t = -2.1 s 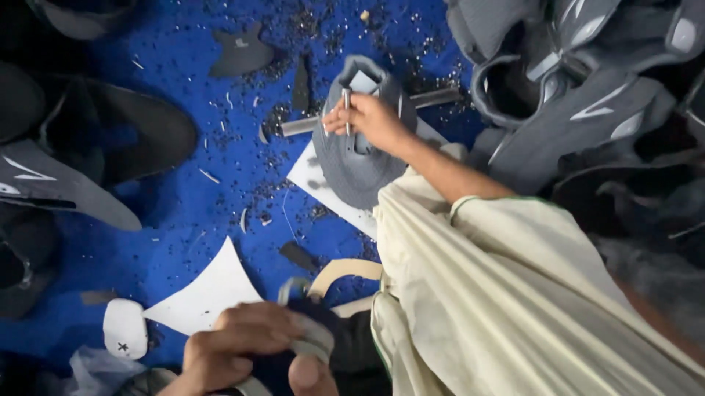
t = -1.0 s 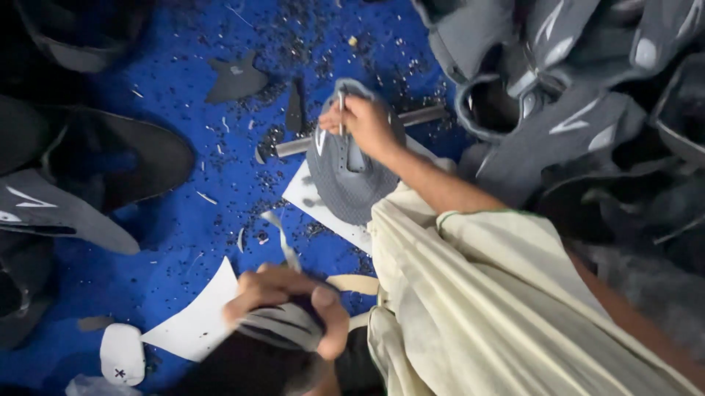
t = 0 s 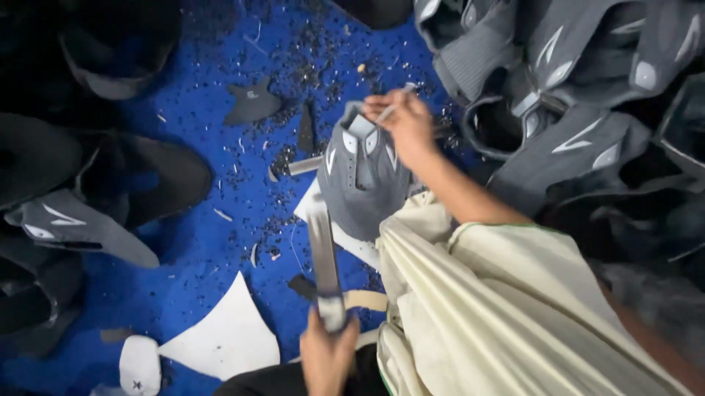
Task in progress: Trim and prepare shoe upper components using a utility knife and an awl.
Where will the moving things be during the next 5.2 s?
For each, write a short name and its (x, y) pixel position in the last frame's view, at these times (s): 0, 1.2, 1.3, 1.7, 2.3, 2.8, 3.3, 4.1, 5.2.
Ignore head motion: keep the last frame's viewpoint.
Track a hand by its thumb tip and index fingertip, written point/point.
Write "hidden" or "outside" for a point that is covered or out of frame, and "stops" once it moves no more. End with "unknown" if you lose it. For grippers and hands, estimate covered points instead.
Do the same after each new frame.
flat metal striking bar with wrapped handle: (324, 264) (352, 307) stops
thin metal hole punch: (394, 103) (404, 235) (415, 209) hidden hidden hidden hidden hidden hidden
grey shoe upper: (365, 174) (365, 174) (365, 174) (365, 174) (251, 66) hidden hidden hidden hidden
grey shoe upper: (468, 49) (358, 206) (350, 199) (375, 179) (475, 103) (459, 117) (444, 128) (443, 131) (356, 156)
grey shoe upper with black lining: (377, 12) (377, 12) (377, 12) (377, 12) (377, 12) (377, 12) outside hidden hidden
left hand: (357, 322)/(328, 304) (330, 218)/(310, 205) (328, 226)/(313, 212) (299, 192)/(303, 177) (295, 82)/(237, 51) (257, 10)/outside outside (330, 92)/(315, 79) (326, 161)/(302, 137)
right hand: (391, 110)/(380, 110) (394, 245)/(398, 237) (400, 223)/(401, 214) (412, 177)/(406, 157) (501, 137)/(498, 136) (487, 142)/(479, 137) (472, 155)/(465, 148) (473, 161)/(467, 147) (398, 158)/(397, 136)

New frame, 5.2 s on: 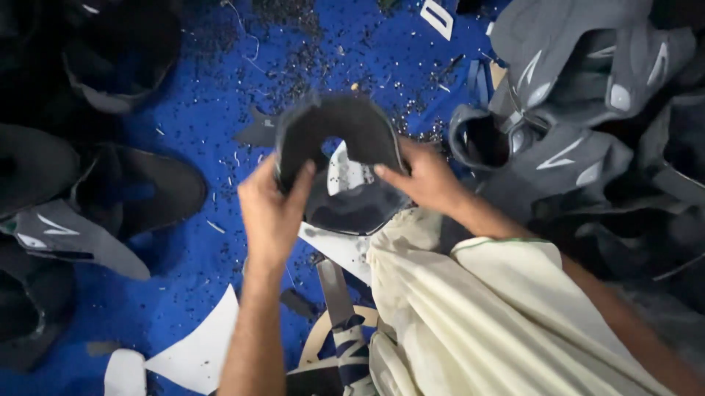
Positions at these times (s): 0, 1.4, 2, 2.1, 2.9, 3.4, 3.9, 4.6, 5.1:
flat metal striking bar with wrapped handle: (342, 319) (356, 338) stops
thin metal hole punch: hidden (425, 180) (434, 175) (432, 171) (442, 180) hidden hidden hidden hidden
grey shoe upper: (342, 163) (353, 181) (353, 181) (353, 181) (353, 181) (359, 164) (360, 184) (366, 177) (367, 195)
white square punching board: (347, 236) (347, 236) (364, 240) (366, 236) (369, 235) (357, 229) (366, 243) (336, 254) (336, 254)
long narrow metal strip: (369, 158) (369, 158) (362, 168) (360, 168) (372, 177) (364, 175) (370, 180) (368, 187) (368, 187)
left hand: (311, 167)/(288, 144) (357, 341)/(332, 309) (312, 217)/(298, 188) (315, 209)/(303, 187) (318, 214)/(312, 196) (331, 201)/(341, 167) (322, 220)/(305, 184) (347, 230)/(359, 199) (367, 271)/(380, 237)
right hand: (382, 165)/(382, 144) (418, 189)/(414, 164) (418, 187)/(433, 166) (417, 184)/(433, 155) (418, 190)/(433, 179) (397, 171)/(375, 144) (436, 172)/(427, 153) (412, 207)/(387, 177) (415, 223)/(388, 201)

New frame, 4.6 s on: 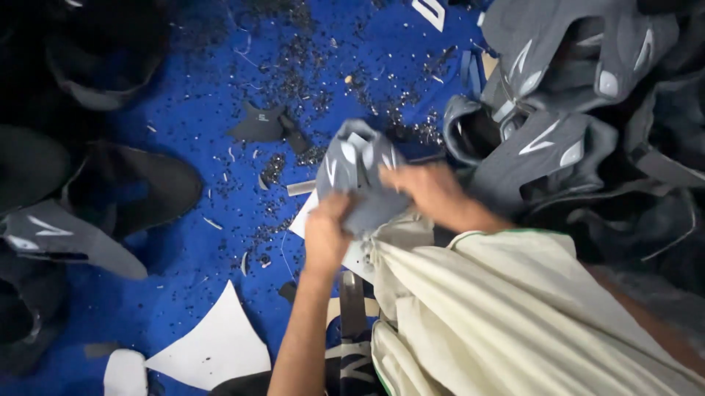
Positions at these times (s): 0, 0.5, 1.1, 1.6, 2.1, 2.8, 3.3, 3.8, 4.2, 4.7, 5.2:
flat metal striking bar with wrapped handle: (352, 328) (352, 328) (352, 328) (353, 317) (324, 313) (309, 278) (350, 247) (317, 329) (291, 365) (272, 266) (324, 249)
thin metal hole punch: hidden hidden (390, 190) (367, 175) (361, 192) (364, 171) (367, 182) (363, 189) (364, 155) (366, 144) (381, 128)
grey shoe upper: (361, 176) (362, 193) (354, 194) stops
left hand: (344, 230)/(354, 198) (364, 270)/(376, 235) (368, 270)/(358, 238) (374, 367)/(339, 328) (355, 380)/(302, 336) (357, 322)/(333, 316) (370, 291)/(348, 282) (364, 295)/(338, 290) (347, 302)/(312, 300) (355, 304)/(321, 299) (360, 290)/(338, 284)
right hand: (406, 205)/(381, 177) (410, 221)/(383, 200) (386, 195)/(380, 193) (363, 179)/(360, 176) (363, 194)/(351, 192) (359, 173)/(358, 179) (365, 178)/(359, 179) (362, 190)/(352, 188) (358, 161)/(353, 163) (361, 140)/(356, 145) (376, 123)/(369, 129)

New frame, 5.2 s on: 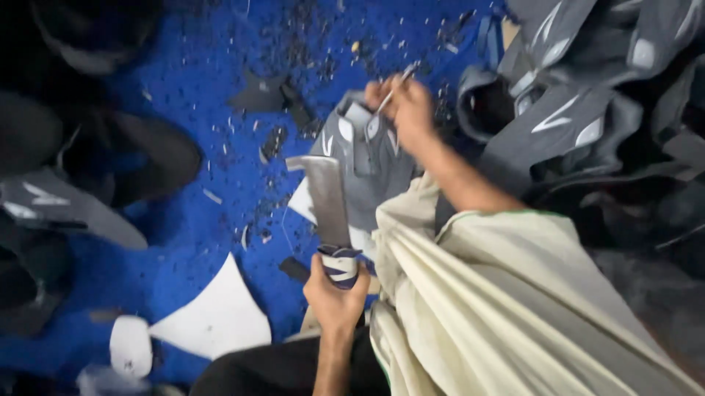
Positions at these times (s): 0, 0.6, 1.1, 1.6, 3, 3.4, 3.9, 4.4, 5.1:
flat metal striking bar with wrapped handle: (328, 218) (292, 351) (283, 355) (275, 351) (309, 252) (332, 288) stops
thin metal hole punch: (394, 90) (343, 150) (348, 143) (351, 134) (397, 79) (492, 126) (454, 160) (431, 150) (401, 137)
grey shoe upper: (361, 160) (361, 160) (361, 160) (361, 160) (361, 160) (361, 160) (309, 118) hidden hidden
grey shoe upper: (487, 102) (487, 102) (487, 102) (487, 102) (487, 102) (514, 94) (394, 139) (355, 111) (358, 151)
left hand: (364, 261)/(341, 255) (313, 313)/(317, 302) (337, 293)/(296, 289) (338, 287)/(306, 279) (343, 312)/(311, 298) (336, 194)/(303, 180) (256, 198)/(256, 142) (303, 127)/(315, 102) (352, 224)/(368, 194)
right hand: (390, 84)/(381, 91) (341, 160)/(338, 165) (341, 148)/(338, 150) (344, 137)/(338, 137) (390, 86)/(383, 97) (481, 138)/(501, 116) (446, 177)/(437, 152) (382, 113)/(362, 76) (418, 186)/(389, 154)

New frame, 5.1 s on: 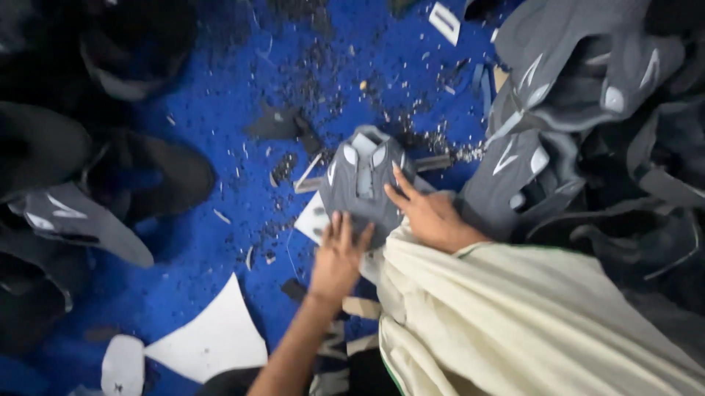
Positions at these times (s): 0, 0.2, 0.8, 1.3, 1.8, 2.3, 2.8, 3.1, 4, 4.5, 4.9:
flat metal striking bar with wrapped handle: (333, 350) (333, 350) (326, 299) (357, 234) (312, 338) (308, 325) (303, 215) (369, 206) (328, 238) (309, 381) (292, 239)
thin metal hole punch: (400, 174) (393, 171) (370, 186) (379, 181) (373, 179) (377, 161) (382, 150) (388, 142) (404, 119) (350, 173) (352, 158)
left hand: (355, 253)/(370, 225) (363, 272)/(367, 245) (351, 364)/(307, 315) (372, 289)/(350, 278) (339, 330)/(324, 315) (354, 305)/(309, 290) (363, 286)/(334, 276) (375, 266)/(353, 253) (360, 288)/(337, 280) (283, 360)/(272, 342) (344, 291)/(317, 287)
right hand: (416, 219)/(389, 189) (398, 182)/(388, 172) (370, 189)/(361, 187) (374, 185)/(364, 186) (371, 180)/(361, 178) (373, 160)/(365, 162) (378, 144)/(372, 147) (375, 167)/(365, 160) (391, 124)/(385, 128) (344, 183)/(342, 184) (345, 162)/(340, 168)

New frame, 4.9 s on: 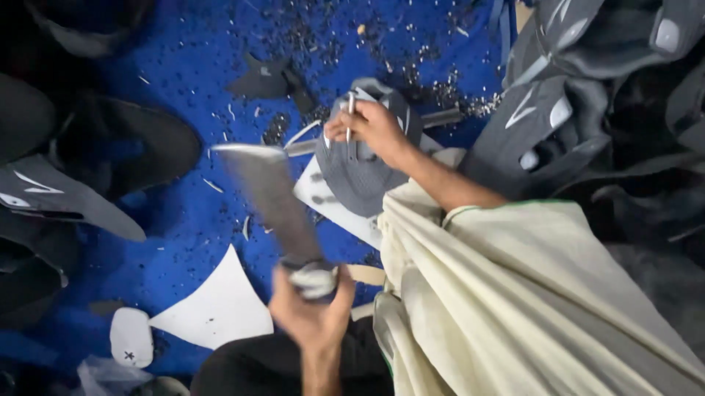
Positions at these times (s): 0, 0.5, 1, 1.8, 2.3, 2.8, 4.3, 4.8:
flat metal striking bar with wrapped handle: (281, 220) (305, 209) (310, 208) (258, 353) (343, 288) (343, 288) (343, 288) (338, 276)
thin metal hole punch: (350, 117) (354, 114) (355, 108) (349, 92) (426, 112) (604, 48) hidden (386, 133)
grey shoe upper: (368, 148) (368, 148) (368, 148) (368, 148) (368, 148) (380, 65) hidden hidden
grey shoe upper: (619, 31) (619, 31) (619, 31) (619, 31) (619, 31) outside (370, 156) (366, 158)
left hand: (343, 271)/(313, 267) (349, 255)/(324, 250) (353, 249)/(329, 246) (329, 294)/(285, 282) (330, 317)/(299, 303) (298, 65)/(285, 57) (357, 233)/(382, 204) (365, 318)/(331, 278)
right hand: (342, 122)/(337, 128) (346, 119)/(341, 123) (347, 108)/(342, 111) (345, 97)/(339, 97) (440, 96)/(419, 99) (572, 41)/(602, 16) (419, 201)/(401, 164) (380, 135)/(375, 133)

